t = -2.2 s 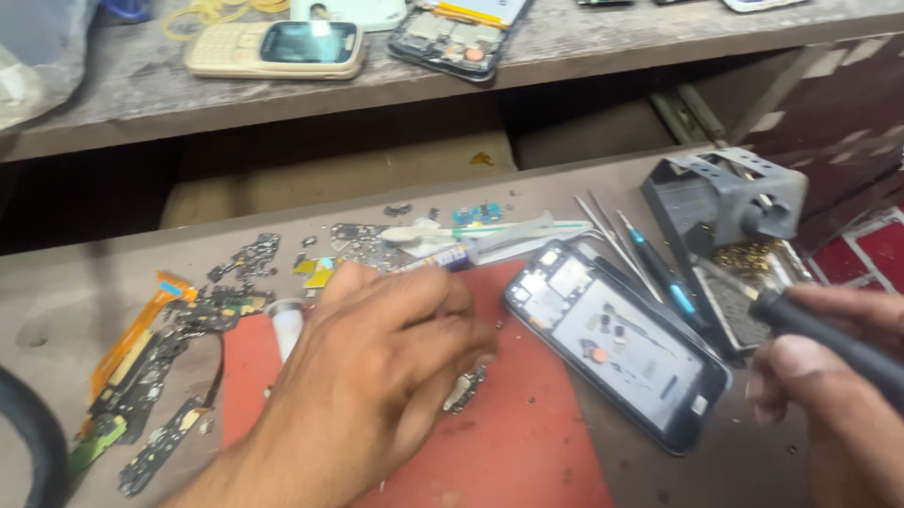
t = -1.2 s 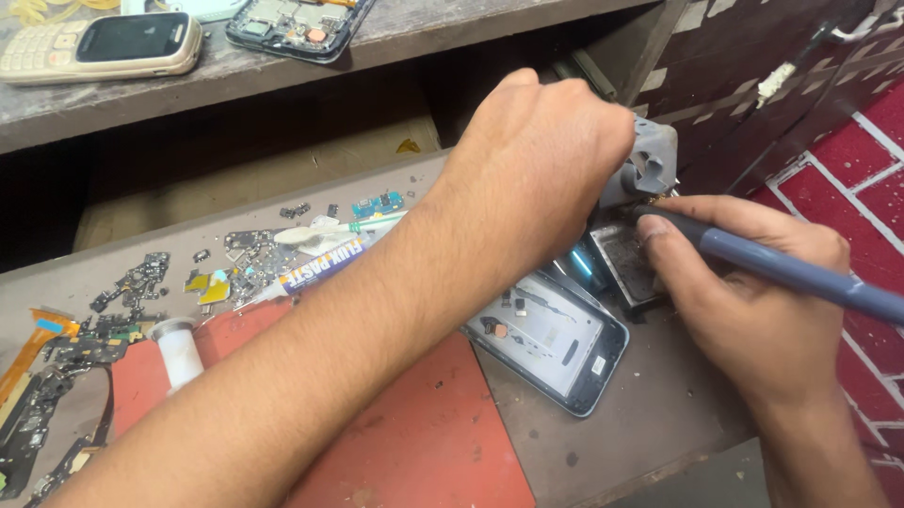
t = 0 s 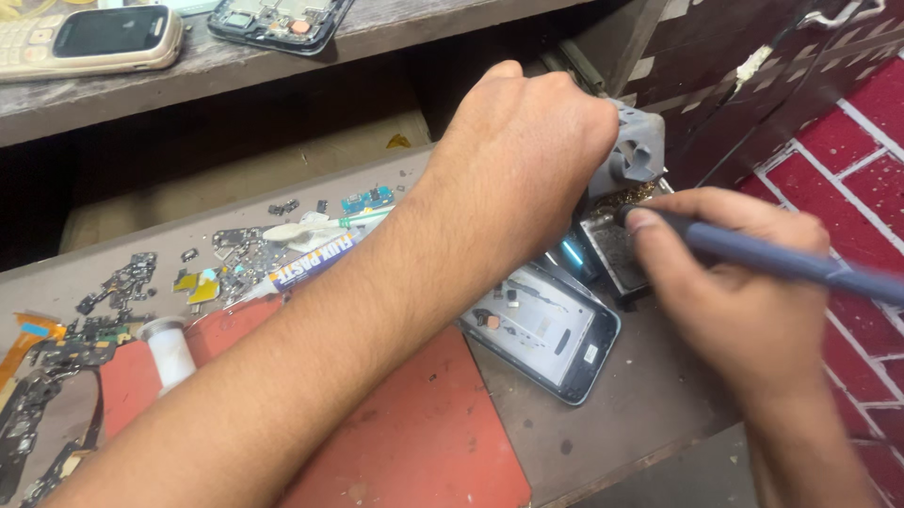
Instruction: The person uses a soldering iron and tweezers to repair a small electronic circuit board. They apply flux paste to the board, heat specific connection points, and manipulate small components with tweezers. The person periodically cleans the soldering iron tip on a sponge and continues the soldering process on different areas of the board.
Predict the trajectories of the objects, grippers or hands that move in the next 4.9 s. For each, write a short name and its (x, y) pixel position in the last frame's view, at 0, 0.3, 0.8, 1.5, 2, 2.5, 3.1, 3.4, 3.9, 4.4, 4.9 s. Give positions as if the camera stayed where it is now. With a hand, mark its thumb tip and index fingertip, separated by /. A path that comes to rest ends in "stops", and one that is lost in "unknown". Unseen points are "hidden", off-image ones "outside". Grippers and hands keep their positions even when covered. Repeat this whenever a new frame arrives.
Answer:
blue and black soldering iron: (756, 251) (804, 285) (685, 337) (611, 369) (580, 398) (529, 422) (511, 438) (507, 437) (508, 442) (532, 403) (516, 397)
small phone circuit board with metal shields: (362, 387) (362, 387) (347, 377) (340, 382) (357, 388) (370, 390) (377, 384) (376, 383) (375, 384) (370, 395) (394, 373)
left hand: (559, 171)/(561, 176) (548, 182)/(557, 188) (304, 326)/(313, 321) (273, 356)/(289, 344) (289, 371)/(317, 355) (306, 392)/(327, 389) (323, 398)/(335, 393) (325, 396)/(338, 391) (315, 393)/(339, 389) (328, 402)/(345, 388) (351, 422)/(356, 404)
right hand: (640, 213)/(647, 196) (780, 255)/(737, 251) (671, 324)/(614, 302) (566, 386)/(545, 338) (504, 383)/(502, 340) (460, 407)/(462, 363) (451, 417)/(452, 377) (449, 420)/(450, 380) (446, 434)/(443, 391) (470, 381)/(466, 335) (435, 389)/(437, 346)

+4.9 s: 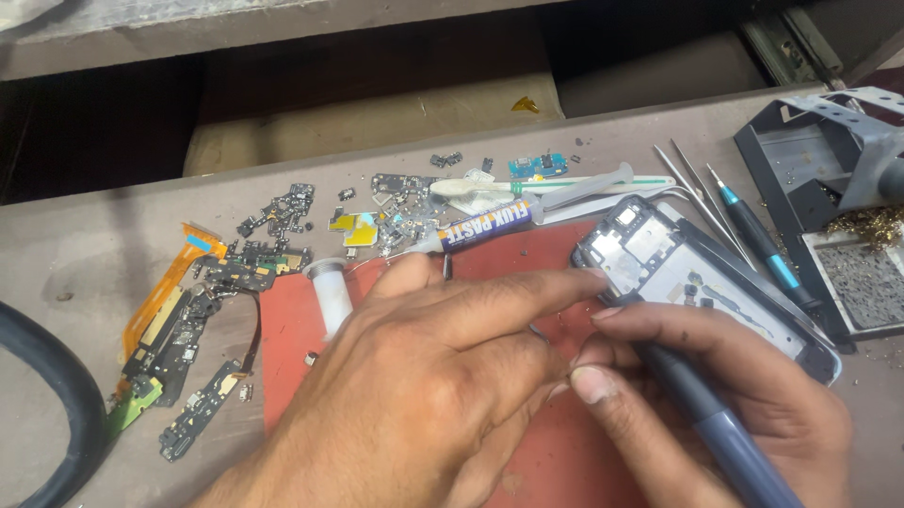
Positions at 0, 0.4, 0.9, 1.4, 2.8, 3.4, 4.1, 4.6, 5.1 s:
blue and black soldering iron: (706, 413) (714, 402) (692, 449) (689, 450) (672, 459) (672, 465) (697, 437) (688, 442) (681, 442)
small phone circuit board with metal shields: (544, 353) (531, 350) (517, 356) (521, 361) (525, 363) stops
left hand: (538, 402)/(546, 384) (507, 367)/(524, 366) (491, 354)/(511, 344) (483, 367)/(492, 360) (482, 380)/(504, 365) (472, 385)/(500, 368) (481, 383)/(511, 360) (485, 379)/(512, 358) (481, 386)/(512, 356)
right hand: (595, 381)/(606, 335) (631, 362)/(640, 294) (624, 410)/(642, 370) (598, 415)/(628, 381) (598, 452)/(605, 396) (646, 465)/(616, 390) (607, 407)/(627, 373) (607, 417)/(624, 381) (603, 420)/(621, 384)

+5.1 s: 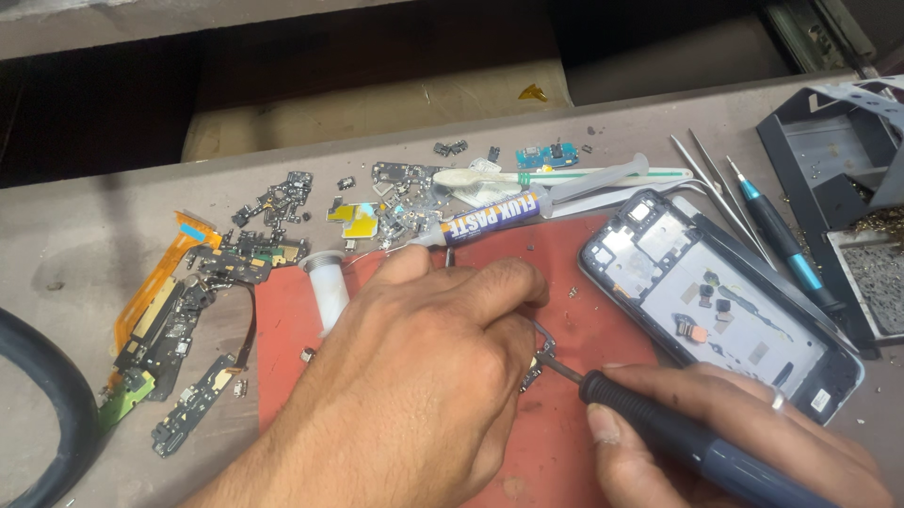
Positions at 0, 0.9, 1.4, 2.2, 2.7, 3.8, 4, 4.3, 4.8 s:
blue and black soldering iron: (689, 443) (686, 447) (682, 449) (680, 448) (691, 442) (677, 449) stops
right hand: (609, 420)/(628, 383) (603, 423)/(622, 383) (601, 425)/(619, 388) (602, 423)/(618, 386) (612, 417)/(632, 377) (594, 418)/(613, 385) (592, 420)/(610, 383) (593, 425)/(612, 387) (592, 420)/(605, 382)

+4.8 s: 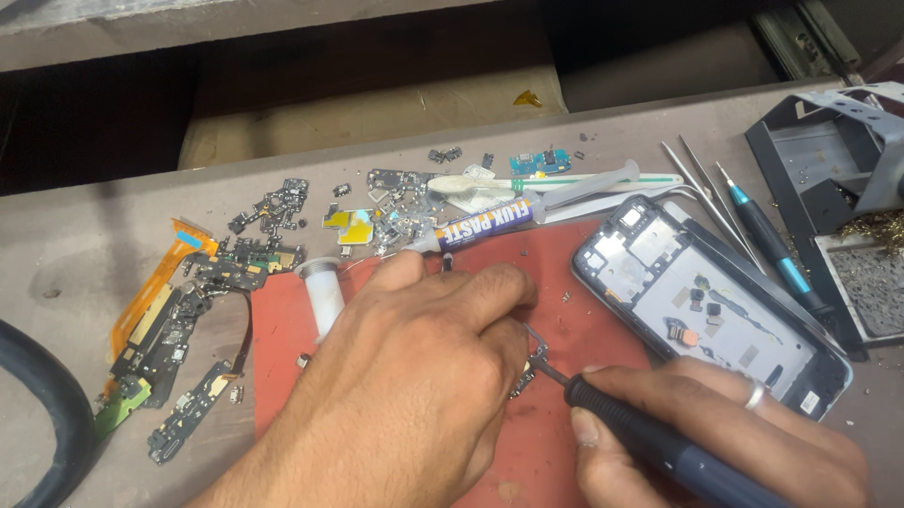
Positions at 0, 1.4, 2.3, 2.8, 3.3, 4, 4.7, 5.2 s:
right hand: (587, 424)/(600, 386) (588, 417)/(601, 379) (592, 419)/(602, 383) (599, 423)/(618, 392) (601, 421)/(620, 391) (598, 422)/(620, 391) (593, 424)/(610, 391) (587, 423)/(605, 393)

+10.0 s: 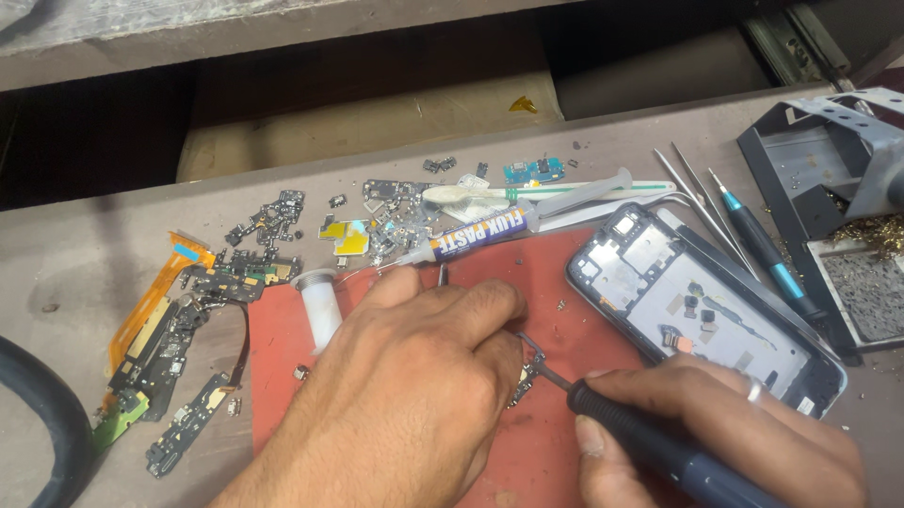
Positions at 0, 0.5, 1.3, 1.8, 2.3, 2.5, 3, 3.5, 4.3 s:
blue and black soldering iron: (672, 456) (687, 451) (688, 451) (690, 450) (699, 428) (703, 423) (599, 407) (613, 391) (587, 395)
small phone circuit board with metal shields: (524, 374) (526, 374) (525, 373) (523, 374) (500, 379) (501, 381) (489, 385) (484, 379) (483, 360)
small spool of thin jumper wire: hidden hidden hidden hidden hidden hidden (442, 359) (436, 340) (439, 340)
left hand: (483, 392)/(503, 377) (482, 390)/(501, 380) (481, 393)/(487, 387) (479, 379)/(492, 371) (452, 399)/(488, 336) (461, 387)/(479, 343) (493, 409)/(486, 326) (460, 395)/(455, 301) (476, 400)/(469, 320)
right hand: (591, 427)/(607, 402) (610, 420)/(626, 388) (608, 421)/(627, 396) (608, 418)/(629, 391) (627, 389)/(629, 343) (632, 375)/(622, 333) (522, 382)/(529, 323) (515, 375)/(551, 300) (497, 379)/(516, 303)

